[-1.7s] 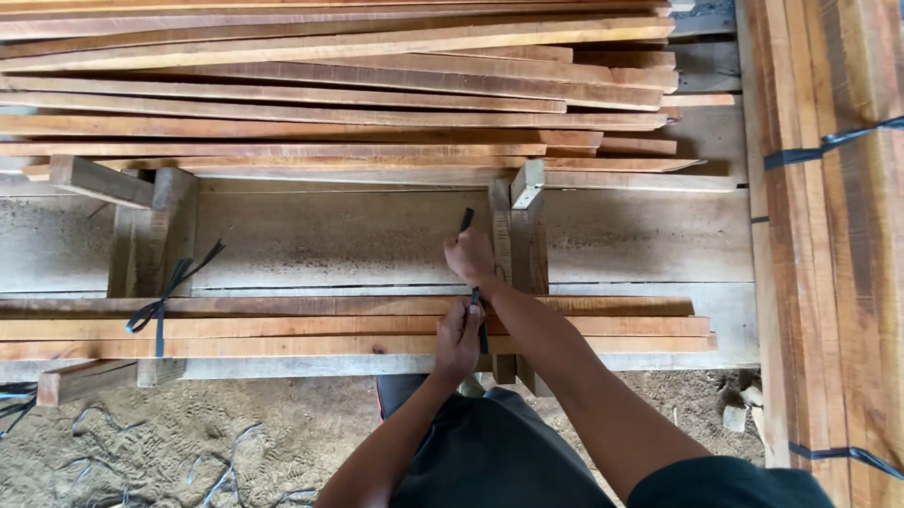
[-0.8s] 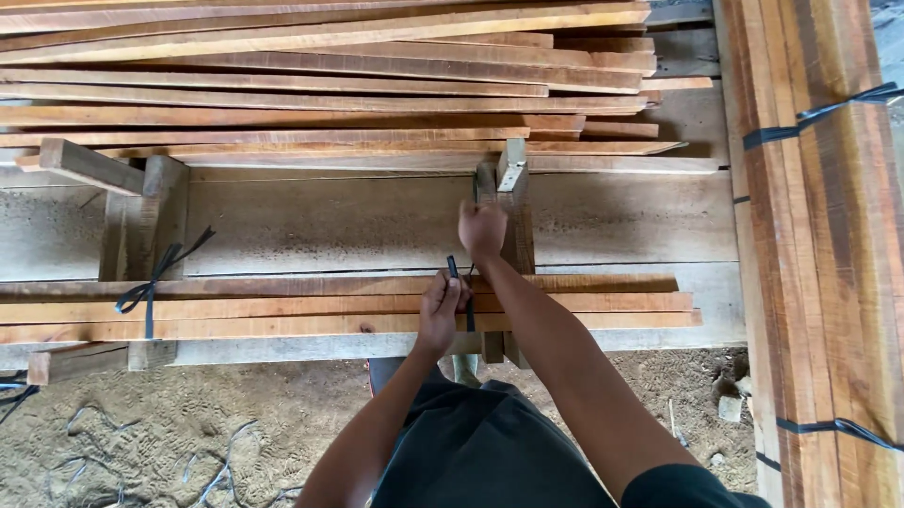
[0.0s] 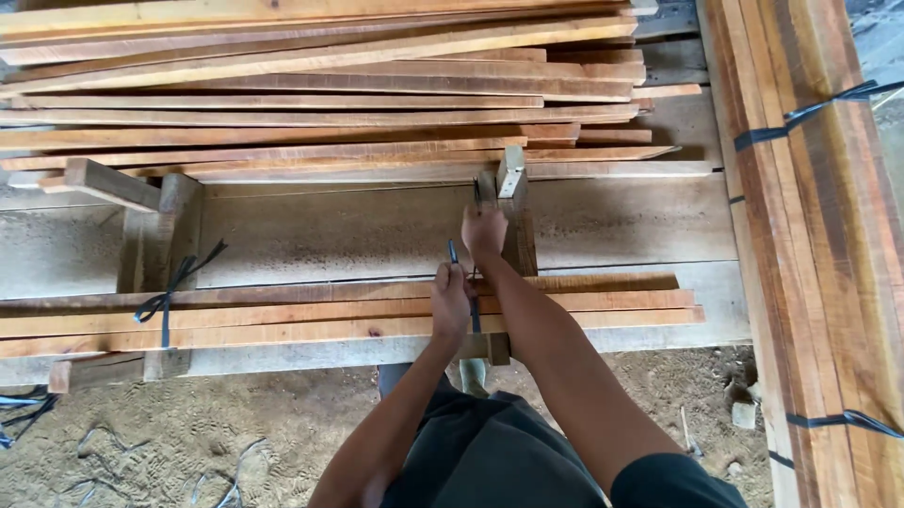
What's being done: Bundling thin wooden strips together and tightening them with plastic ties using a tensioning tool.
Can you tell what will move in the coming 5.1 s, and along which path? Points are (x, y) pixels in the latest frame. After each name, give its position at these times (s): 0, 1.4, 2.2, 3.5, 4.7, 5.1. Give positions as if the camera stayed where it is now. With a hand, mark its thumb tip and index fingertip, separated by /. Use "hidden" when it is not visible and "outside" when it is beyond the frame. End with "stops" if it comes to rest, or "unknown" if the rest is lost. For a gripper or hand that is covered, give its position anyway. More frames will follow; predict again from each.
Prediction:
black plastic tie strap: (470, 288) (466, 282) (463, 273) (460, 272) (467, 286) (467, 290)
left hand: (451, 265)/(466, 280) (457, 273)/(464, 290) (451, 261)/(461, 277) (447, 260)/(462, 274) (455, 259)/(457, 251) (471, 276)/(462, 276)
right hand: (477, 206)/(480, 230) (468, 213)/(469, 238) (443, 228)/(452, 244) (442, 222)/(452, 241) (481, 298)/(471, 290) (474, 299)/(466, 287)

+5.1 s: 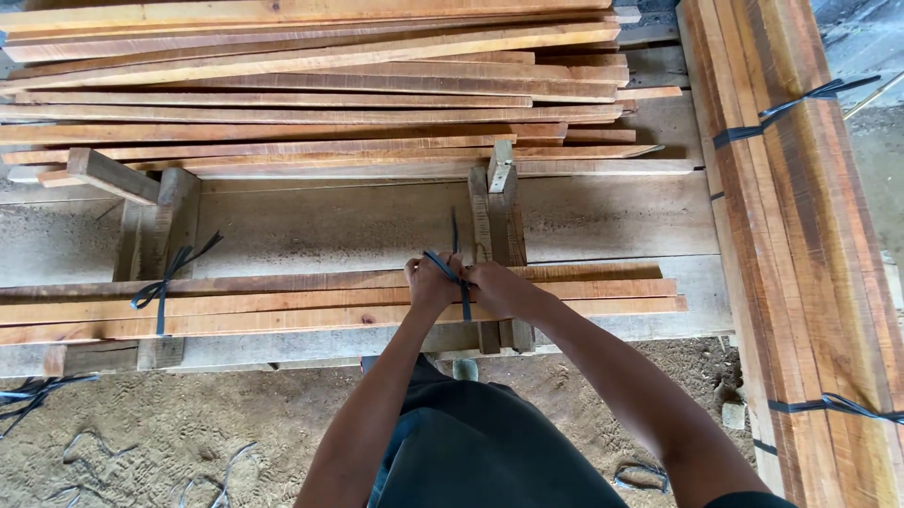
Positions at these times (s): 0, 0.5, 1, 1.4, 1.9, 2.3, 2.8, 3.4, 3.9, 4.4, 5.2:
black plastic tie strap: (460, 281) (464, 280) (462, 266) (467, 264) (463, 279) (460, 266) stops
left hand: (465, 267)/(456, 268) (470, 261)/(460, 261) (455, 256)/(449, 274) (469, 257)/(463, 255) (473, 267)/(455, 269) (467, 262)/(455, 266) (466, 270)/(456, 268) (453, 274)/(435, 259) (458, 278)/(436, 270) stops
right hand: (467, 289)/(459, 278) (472, 284)/(459, 281) (480, 278)/(470, 267) (499, 252)/(490, 262) (431, 230)/(432, 227) (467, 248)/(470, 237) (467, 272)/(459, 259) (466, 275)/(456, 260) (465, 275)/(454, 262) (467, 269)/(459, 266) (464, 264)/(465, 265)

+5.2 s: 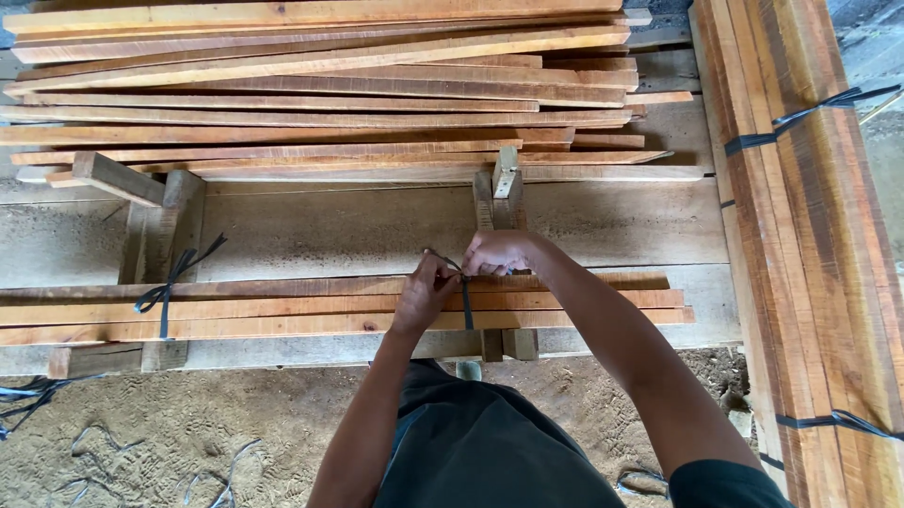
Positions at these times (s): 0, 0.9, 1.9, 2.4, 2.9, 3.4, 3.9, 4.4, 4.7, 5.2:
bundle of thin wooden strips: (292, 308) (292, 308) (292, 308) (292, 308) (292, 308) (283, 304) (279, 304) (281, 321) (270, 326) (268, 326)
black plastic tie strap: (465, 279) (464, 278) (466, 279) (463, 282) (463, 278) (457, 282) (457, 282) (454, 322) (448, 292) (440, 293)
left hand: (458, 279)/(444, 277) (456, 276)/(454, 276) (460, 277)/(464, 285) (452, 280)/(452, 297) (448, 285)/(450, 297) (387, 266)/(380, 275) (391, 264)/(381, 274) (276, 294)/(257, 275) (242, 310)/(217, 277) (253, 337)/(229, 284)
right hand: (466, 275)/(468, 276) (468, 270)/(469, 268) (473, 257)/(478, 273) (450, 239)/(475, 257) (457, 230)/(481, 254) (479, 236)/(494, 244) (454, 258)/(468, 260) (446, 268)/(459, 258) (398, 314)/(419, 273) (403, 333)/(409, 276)

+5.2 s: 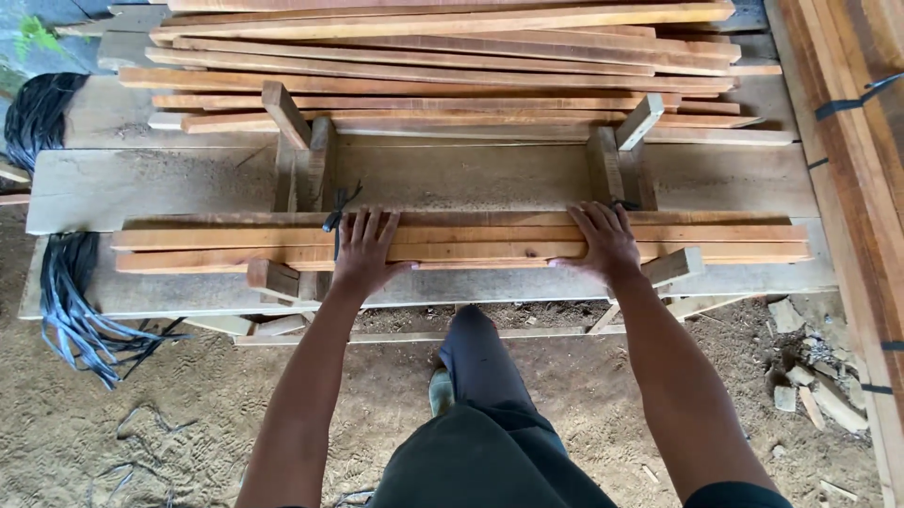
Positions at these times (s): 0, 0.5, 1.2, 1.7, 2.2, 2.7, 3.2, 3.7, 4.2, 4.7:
bundle of thin wooden strips: (459, 240) (460, 229) (471, 188) stops
black plastic tie strap: (624, 206) (630, 196) (629, 191) (628, 188) stops
left hand: (413, 266)/(398, 212) (414, 262)/(399, 206) (403, 180)/(383, 186) (450, 216)/(421, 184) (403, 218)/(402, 177) (366, 221)/(365, 177) (367, 219)/(365, 177) (413, 220)/(408, 173) stops
right hand: (555, 262)/(567, 205) (557, 260)/(567, 202) (559, 177)/(571, 173) (508, 195)/(527, 178) (494, 213)/(485, 161) (545, 219)/(552, 171) (546, 218)/(554, 174) (541, 210)/(555, 167) (539, 212)/(553, 168) (536, 215)/(553, 169)

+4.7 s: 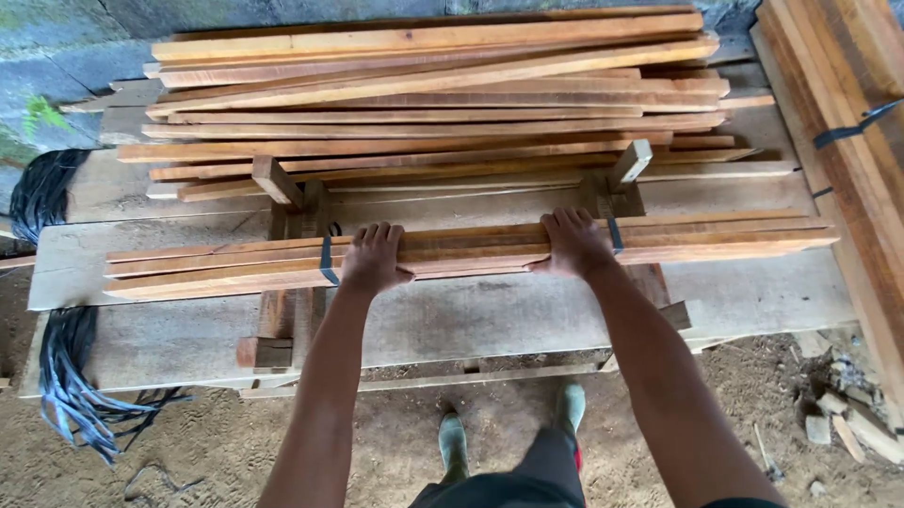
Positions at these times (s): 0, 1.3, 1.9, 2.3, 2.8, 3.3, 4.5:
left hand: (405, 276)/(397, 236) (514, 272)/(501, 231) (626, 272)/(624, 227) (623, 270)/(622, 224) (623, 271)/(619, 227) (607, 270)/(612, 226) (429, 282)/(424, 231)
right hand: (530, 267)/(544, 222) (721, 261)/(731, 215) (723, 264)/(728, 218) (722, 261)/(726, 224) (710, 266)/(718, 226) (662, 266)/(674, 228) (528, 273)/(533, 226)

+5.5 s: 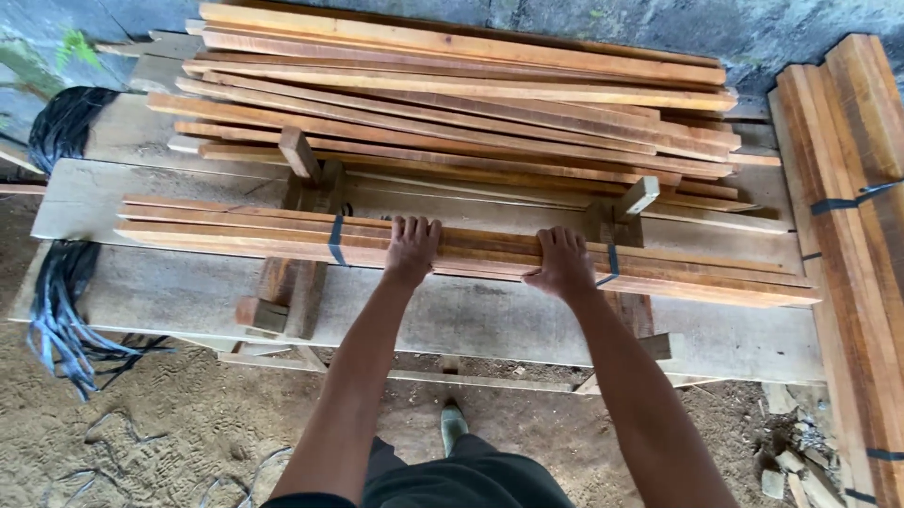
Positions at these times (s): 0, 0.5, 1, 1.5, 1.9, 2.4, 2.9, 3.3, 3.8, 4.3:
bundle of thin wooden strips: (463, 251) (455, 257) (445, 254) (435, 253) (428, 255) (412, 251) stops
black plastic tie strap: (612, 260) (585, 261) (559, 260) (537, 261) (522, 260) (501, 260) (500, 258) (488, 256) (495, 262) (488, 256)
left hand: (422, 268)/(431, 229) (340, 263)/(355, 221) (255, 262)/(257, 211) (252, 258)/(249, 206) (253, 259)/(247, 211) (226, 250)/(222, 203) (230, 249)/(227, 200) (226, 248)/(224, 199) (232, 248)/(230, 200) (233, 247)/(219, 200)
right hand: (527, 280)/(542, 240) (388, 273)/(398, 230) (339, 262)/(354, 222) (347, 266)/(363, 224) (348, 265)/(358, 223) (340, 262)/(355, 219) (344, 262)/(358, 219) (339, 263)/(357, 219) (342, 262)/(359, 218) (345, 259)/(352, 216)

